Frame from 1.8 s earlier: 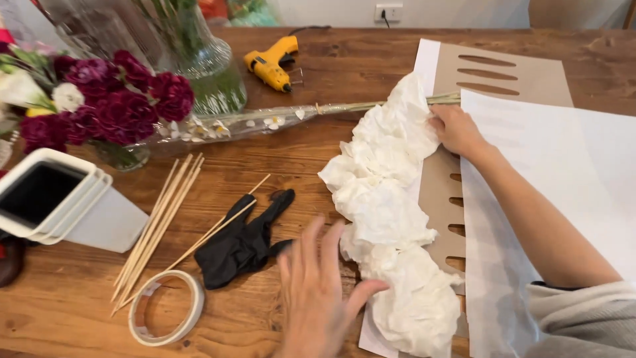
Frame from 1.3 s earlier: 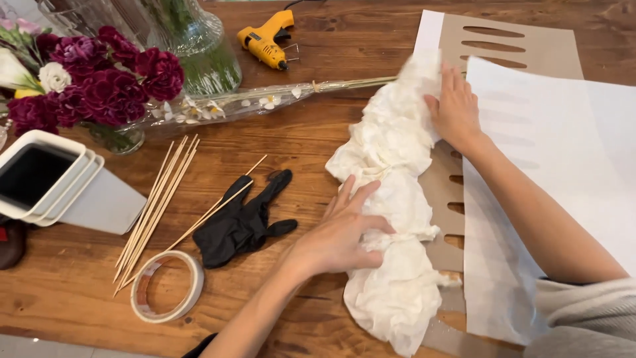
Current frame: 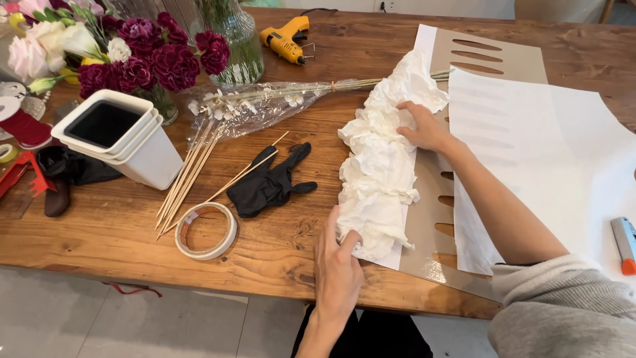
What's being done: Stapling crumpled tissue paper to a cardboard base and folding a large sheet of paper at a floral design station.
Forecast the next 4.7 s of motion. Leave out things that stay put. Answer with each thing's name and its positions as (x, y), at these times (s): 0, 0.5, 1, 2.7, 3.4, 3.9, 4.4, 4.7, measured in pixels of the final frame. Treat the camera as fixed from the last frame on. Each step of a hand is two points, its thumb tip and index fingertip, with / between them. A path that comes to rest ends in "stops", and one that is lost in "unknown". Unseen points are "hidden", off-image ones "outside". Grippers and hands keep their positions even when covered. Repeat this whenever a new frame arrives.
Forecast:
crumpled white tissue paper strip: (385, 159) (381, 158) (388, 157) (471, 133) (423, 156) (420, 160) (437, 174) (478, 208)
slotted brown cardboard base with white edge: (452, 149) (452, 149) (452, 149) hidden (456, 131) stops
left hand: (343, 256)/(359, 247) (382, 251)/(335, 234) (386, 261)/(346, 217) unknown
right hand: (398, 129)/(396, 109) (396, 112)/(401, 113) (390, 116)/(404, 103) (471, 215)/(492, 215) (405, 127)/(415, 125) (408, 121)/(410, 113) (489, 271)/(486, 228) (583, 272)/(555, 242)

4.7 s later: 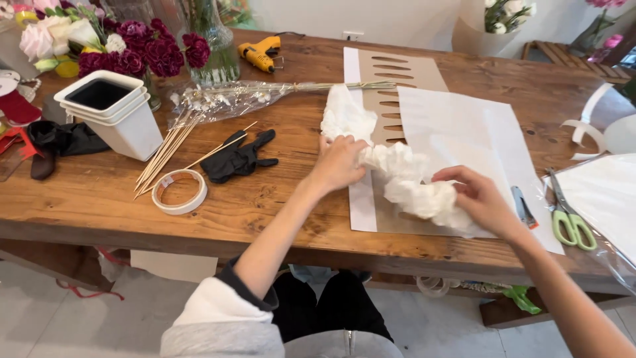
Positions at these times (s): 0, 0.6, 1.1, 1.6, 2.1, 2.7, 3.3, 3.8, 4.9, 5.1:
crumpled white tissue paper strip: (388, 161) (378, 204) (370, 225) (357, 221) (365, 214) (368, 181) (366, 179) (364, 181) (371, 183) (366, 182)
grey and orange stapler: (524, 208) (524, 208) (524, 208) (524, 208) (524, 208) (524, 208) (524, 208) (524, 208) (527, 211) (545, 170)
left hand: (366, 172)/(369, 151) (389, 178)/(378, 162) (383, 177)/(395, 164) (392, 220)/(390, 218) (418, 238)/(410, 237) (360, 218)/(370, 220) (372, 218)/(373, 212) (378, 228)/(372, 217) (380, 223)/(375, 222) (378, 225)/(373, 224)
right hand: (454, 200)/(435, 179) (472, 254)/(457, 191) (439, 234)/(428, 207) (433, 232)/(424, 211) (425, 217)/(424, 209) (414, 191)/(410, 175) (412, 192)/(408, 186) (417, 193)/(416, 186) (515, 207)/(533, 215) (542, 171)/(533, 179)

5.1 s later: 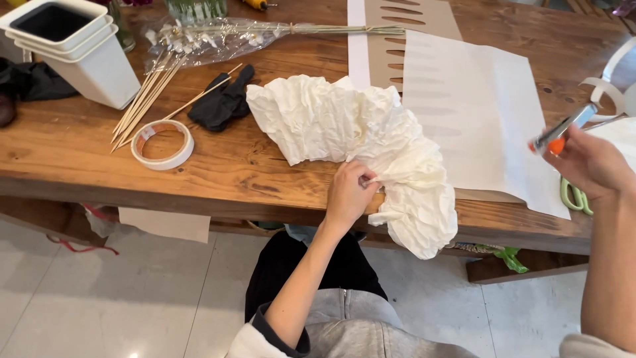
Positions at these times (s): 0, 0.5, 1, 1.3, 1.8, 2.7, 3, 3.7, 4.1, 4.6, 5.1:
crumpled white tissue paper strip: (370, 137) (364, 134) (364, 131) (361, 130) (361, 130) (372, 129) (385, 127) (380, 147) (380, 143) (400, 167) (404, 165)
grey and orange stapler: (563, 129) (395, 170) (386, 179) (382, 183) (379, 176) (442, 133) (469, 93) (454, 137) (461, 131) (469, 125) (464, 133)
left hand: (381, 184)/(375, 184) (373, 184)/(372, 180) (370, 182)/(361, 178) (370, 181)/(360, 178) (367, 180)/(359, 183) (333, 162)/(318, 155) (319, 106)/(306, 119) (329, 78)/(330, 71) (344, 76)/(309, 82) (395, 148)/(388, 127) (401, 143)/(383, 141)
right hand: (564, 130)/(552, 139) (390, 185)/(390, 161) (386, 195)/(377, 172) (386, 197)/(379, 178) (375, 192)/(376, 174) (430, 145)/(429, 132) (432, 106)/(441, 90) (438, 134)/(432, 135) (418, 142)/(439, 139) (432, 139)/(449, 131) (431, 150)/(447, 139)

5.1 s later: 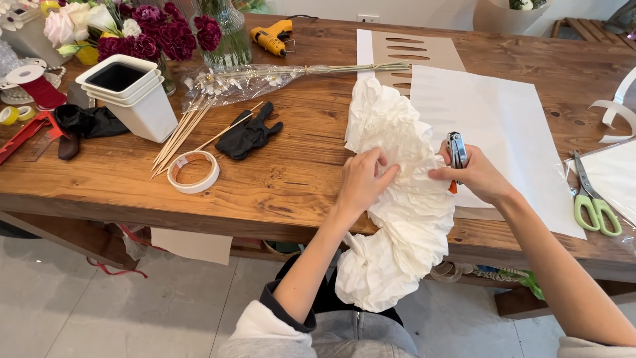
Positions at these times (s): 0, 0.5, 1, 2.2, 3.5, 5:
crumpled white tissue paper strip: (405, 189) (404, 191) (402, 194) (421, 184) (435, 193) (437, 189)
grey and orange stapler: (456, 158) (456, 152) (446, 149) (441, 139) (460, 134) (472, 136)
left hand: (400, 169)/(385, 168) (383, 167)/(378, 167) (399, 168)/(381, 160) (402, 148)/(404, 152) (400, 155)/(388, 151) (408, 126)/(407, 123)
right hand: (430, 174)/(444, 164) (428, 167)/(440, 158) (421, 170)/(434, 157) (420, 152)/(426, 142) (414, 182)/(415, 165) (437, 143)/(441, 133)

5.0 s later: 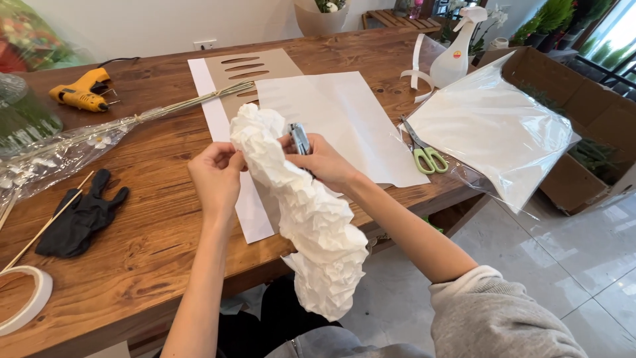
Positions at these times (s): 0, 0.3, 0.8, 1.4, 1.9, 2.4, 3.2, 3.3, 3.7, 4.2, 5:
crumpled white tissue paper strip: (296, 199) (297, 199) (289, 196) (278, 196) (257, 191) (269, 199) (273, 210) (277, 208) (267, 209) (259, 191) (266, 201)
grey and orange stapler: (299, 142) (302, 139) (297, 135) (301, 151) (281, 161) (290, 163) (291, 168) (296, 164) (281, 173) (287, 168) (296, 157)
left hand: (245, 151)/(242, 148) (244, 151)/(229, 149) (263, 161)/(257, 157) (239, 164)/(235, 160) (243, 168)/(241, 165) (238, 175)/(238, 172) (219, 175)/(221, 178) (211, 175)/(212, 176) (240, 168)/(236, 170) (222, 171)/(217, 172) (216, 168)/(212, 168)
right hand: (272, 160)/(274, 149) (279, 152)/(282, 148) (269, 153)/(274, 149) (270, 163)/(273, 153) (259, 174)/(258, 169) (272, 170)/(275, 177) (271, 179)/(284, 183) (274, 178)/(290, 182) (272, 182)/(275, 186) (270, 171)/(268, 174) (274, 152)/(273, 158)

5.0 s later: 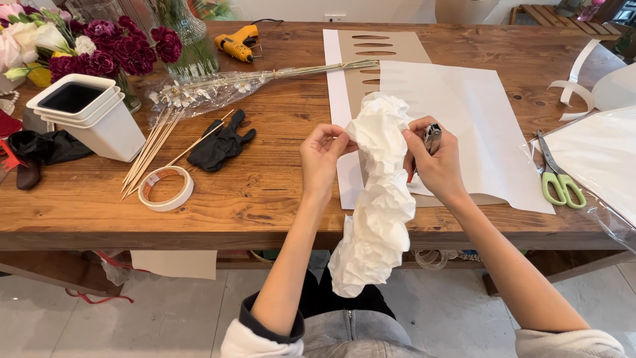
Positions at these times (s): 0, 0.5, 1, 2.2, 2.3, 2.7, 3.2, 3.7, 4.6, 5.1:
crumpled white tissue paper strip: (383, 177) (387, 178) (380, 169) (387, 168) (387, 167) (384, 156) (382, 155) (385, 151) (376, 150) (378, 153)
grey and orange stapler: (428, 143) (425, 133) (433, 133) (428, 142) (427, 140) (429, 144) (419, 157) (426, 148) (428, 147) (407, 173)
left hand: (347, 134)/(343, 132) (382, 149)/(374, 140) (363, 140)/(364, 145) (355, 140)/(349, 139) (368, 149)/(362, 140) (365, 145)/(367, 144) (357, 142)/(362, 142) (379, 155)/(367, 148) (352, 144)/(353, 147) (357, 144)/(356, 147)
right hand: (408, 132)/(405, 138) (405, 123)/(406, 126) (413, 118)/(409, 122) (403, 132)/(404, 142) (403, 130)/(403, 141) (406, 125)/(406, 138) (400, 152)/(396, 150) (405, 137)/(400, 144) (401, 138)/(401, 144) (385, 167)/(380, 166)

